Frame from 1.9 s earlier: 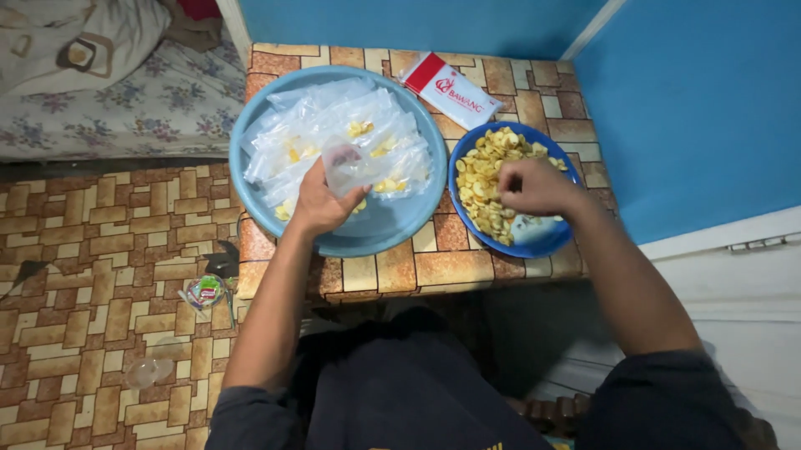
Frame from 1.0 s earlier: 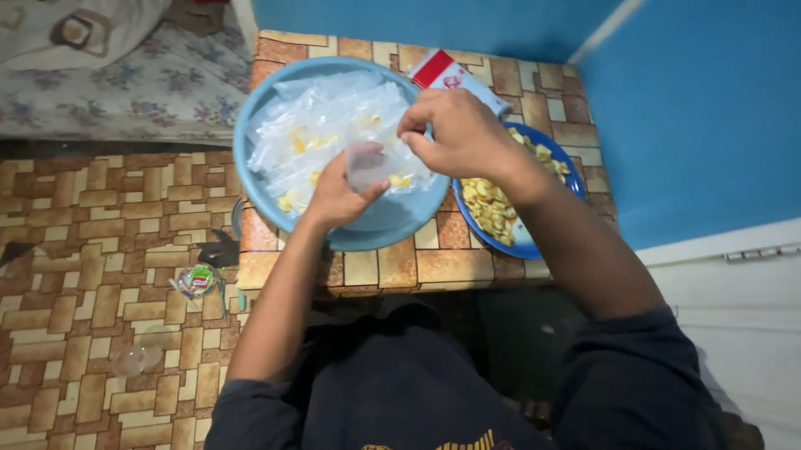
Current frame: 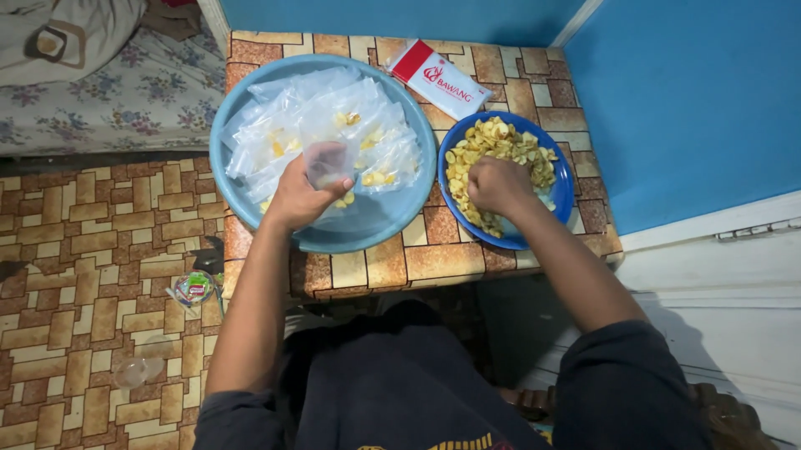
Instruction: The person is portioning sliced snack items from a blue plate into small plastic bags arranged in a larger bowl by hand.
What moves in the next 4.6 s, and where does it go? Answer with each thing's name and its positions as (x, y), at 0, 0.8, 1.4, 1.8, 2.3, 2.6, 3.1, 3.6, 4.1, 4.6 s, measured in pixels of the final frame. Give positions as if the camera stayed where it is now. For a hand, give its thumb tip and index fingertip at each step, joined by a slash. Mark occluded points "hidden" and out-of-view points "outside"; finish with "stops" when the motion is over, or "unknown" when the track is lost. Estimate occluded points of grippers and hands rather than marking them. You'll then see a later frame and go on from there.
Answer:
small clear plastic bag: (330, 170) (337, 172) (352, 172) (355, 172) (358, 185) (349, 196) (347, 203) (340, 185) stops
yellow snack slice: hidden (470, 119) (359, 133) (354, 152) hidden hidden hidden hidden hidden hidden
left hand: (353, 181)/(341, 147) (363, 191)/(351, 148) (369, 190)/(377, 155) (370, 192)/(381, 155) (368, 184)/(389, 163) (335, 181)/(384, 165) (343, 189)/(385, 183) (337, 191)/(339, 176) (332, 166)/(339, 172) (335, 181)/(334, 194)
right hand: (469, 183)/(474, 190) (483, 121)/(479, 115) (367, 125)/(366, 127) (359, 140)/(356, 145) (353, 114)/(383, 139) (410, 103)/(387, 71) (358, 194)/(360, 78) (431, 81)/(492, 24) (365, 188)/(382, 144) (365, 185)/(386, 137)

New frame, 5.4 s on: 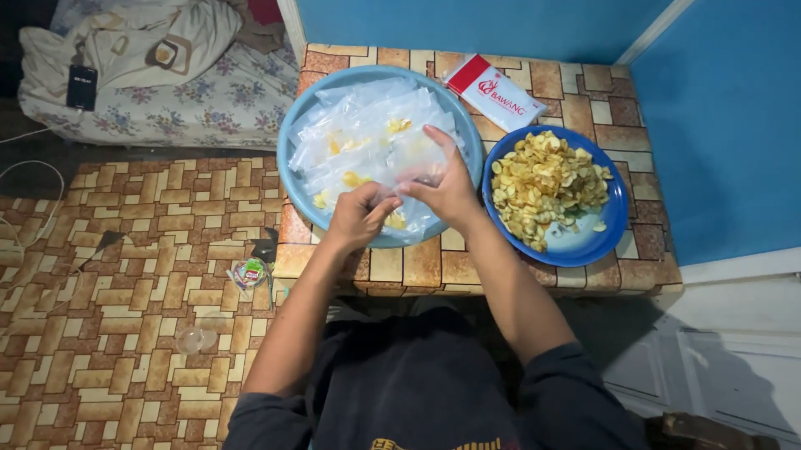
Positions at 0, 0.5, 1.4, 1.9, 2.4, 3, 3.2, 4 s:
small clear plastic bag: (407, 175) (393, 195) (390, 189) (395, 186) (401, 191) (398, 172) (399, 173) (402, 185)
left hand: (399, 198)/(392, 197) (402, 213)/(391, 211) (385, 187)/(381, 191) (388, 170)/(385, 154) (367, 187)/(387, 170) (390, 167)/(386, 133) (385, 167)/(382, 135) (370, 184)/(383, 176)
right hand: (400, 188)/(434, 116) (409, 209)/(406, 88) (464, 110)/(466, 88) (402, 165)/(395, 166) (434, 166)/(417, 164) (418, 162)/(429, 118) (408, 174)/(407, 160) (440, 167)/(417, 169)

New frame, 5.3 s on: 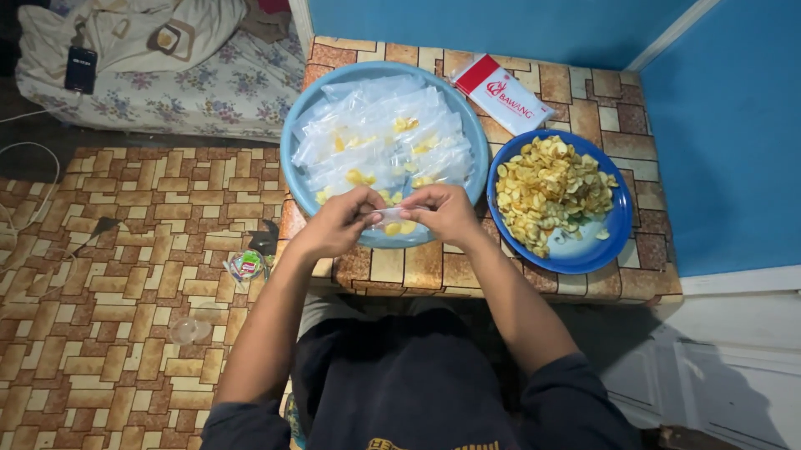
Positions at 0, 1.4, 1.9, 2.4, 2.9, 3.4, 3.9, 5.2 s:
small clear plastic bag: (396, 221) (348, 102) hidden hidden hidden hidden hidden hidden
small clear plastic bag: hidden hidden hidden hidden hidden hidden (526, 63) (389, 184)
left hand: (377, 217)/(384, 209) (351, 104)/(334, 84) (503, 101)/(514, 94) (532, 108)/(525, 100) (535, 105)/(523, 95) (528, 101)/(530, 91) (512, 62)/(516, 66) (375, 164)/(367, 153)
right hand: (399, 214)/(401, 198) (448, 230)/(452, 240) (444, 257)/(442, 249) (443, 263)/(448, 267) (443, 256)/(455, 267) (447, 251)/(453, 252) (441, 263)/(438, 260) (413, 178)/(417, 173)

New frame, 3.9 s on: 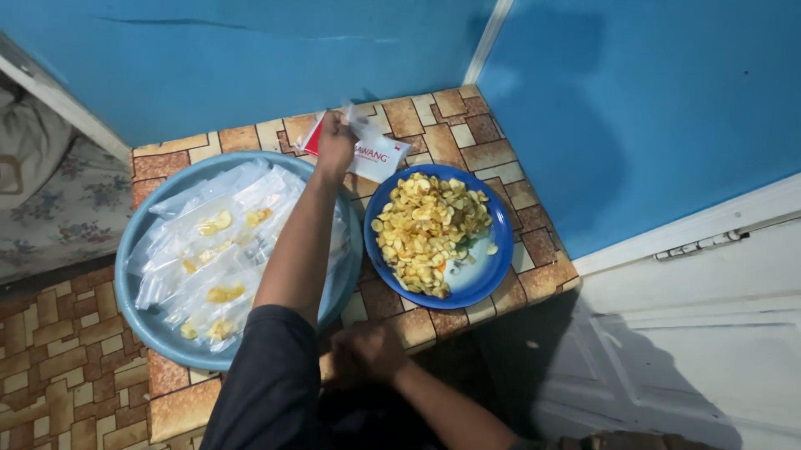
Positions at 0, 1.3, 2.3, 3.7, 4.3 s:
small clear plastic bag: (355, 121) (250, 299) (254, 289) (247, 291) (271, 293)
left hand: (342, 124)/(348, 127) (217, 293)/(211, 278) (198, 288)/(204, 288) (178, 290)/(186, 285) (263, 322)/(220, 297)
right hand: (339, 353)/(336, 351) (276, 280)/(280, 272) (308, 249)/(303, 263) (299, 259)/(300, 265) (295, 261)/(301, 289)

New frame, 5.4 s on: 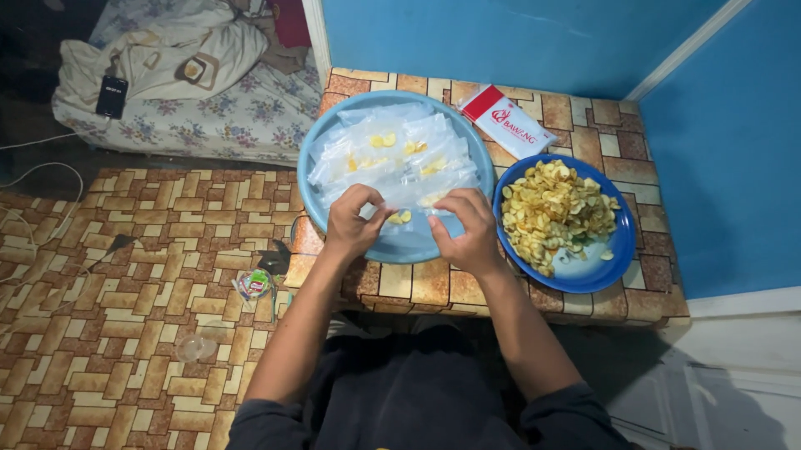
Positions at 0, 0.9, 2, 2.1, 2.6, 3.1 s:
left hand: (393, 206)/(380, 207) (396, 210)/(392, 210) (403, 225)/(402, 210) (409, 243)/(403, 202) (366, 211)/(372, 209) (403, 240)/(408, 178)
right hand: (431, 214)/(435, 207) (410, 223)/(412, 225) (421, 230)/(415, 229) (428, 222)/(413, 206) (428, 220)/(431, 211) (423, 234)/(416, 226)

